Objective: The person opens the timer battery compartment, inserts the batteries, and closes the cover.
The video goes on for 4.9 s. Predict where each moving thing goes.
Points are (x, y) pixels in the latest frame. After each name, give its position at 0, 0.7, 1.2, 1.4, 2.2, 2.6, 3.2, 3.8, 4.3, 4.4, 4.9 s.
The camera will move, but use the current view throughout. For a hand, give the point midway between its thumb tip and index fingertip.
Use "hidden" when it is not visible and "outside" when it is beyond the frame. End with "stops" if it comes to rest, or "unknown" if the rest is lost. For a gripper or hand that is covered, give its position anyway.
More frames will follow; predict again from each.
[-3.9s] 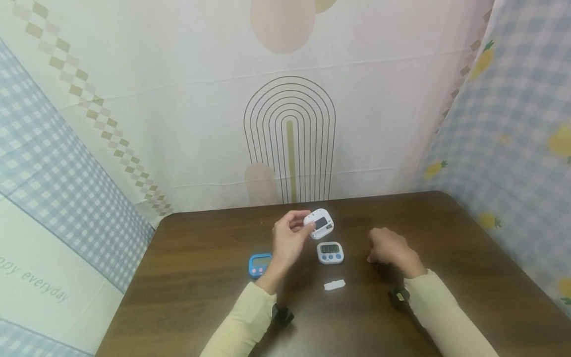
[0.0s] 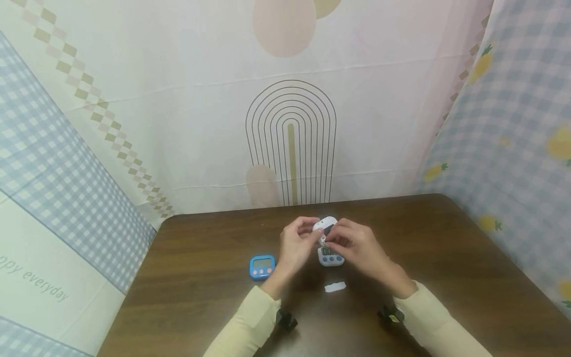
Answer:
right hand: (329, 244) (329, 240) (331, 231) (330, 231) (332, 230) (332, 229) (333, 228) (331, 228) (326, 269) (328, 277) (336, 286)

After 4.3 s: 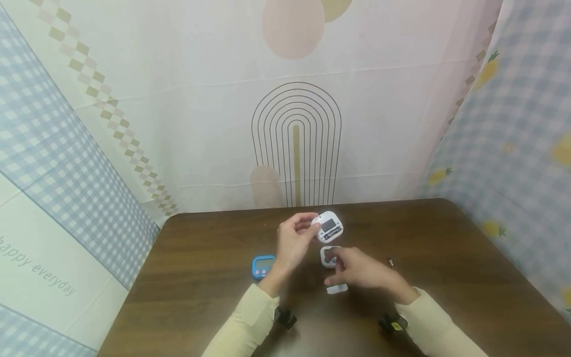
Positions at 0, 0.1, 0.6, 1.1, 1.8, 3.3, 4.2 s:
right hand: (327, 270) (330, 279) (337, 287) (342, 291) (344, 289) (343, 289) (340, 283)

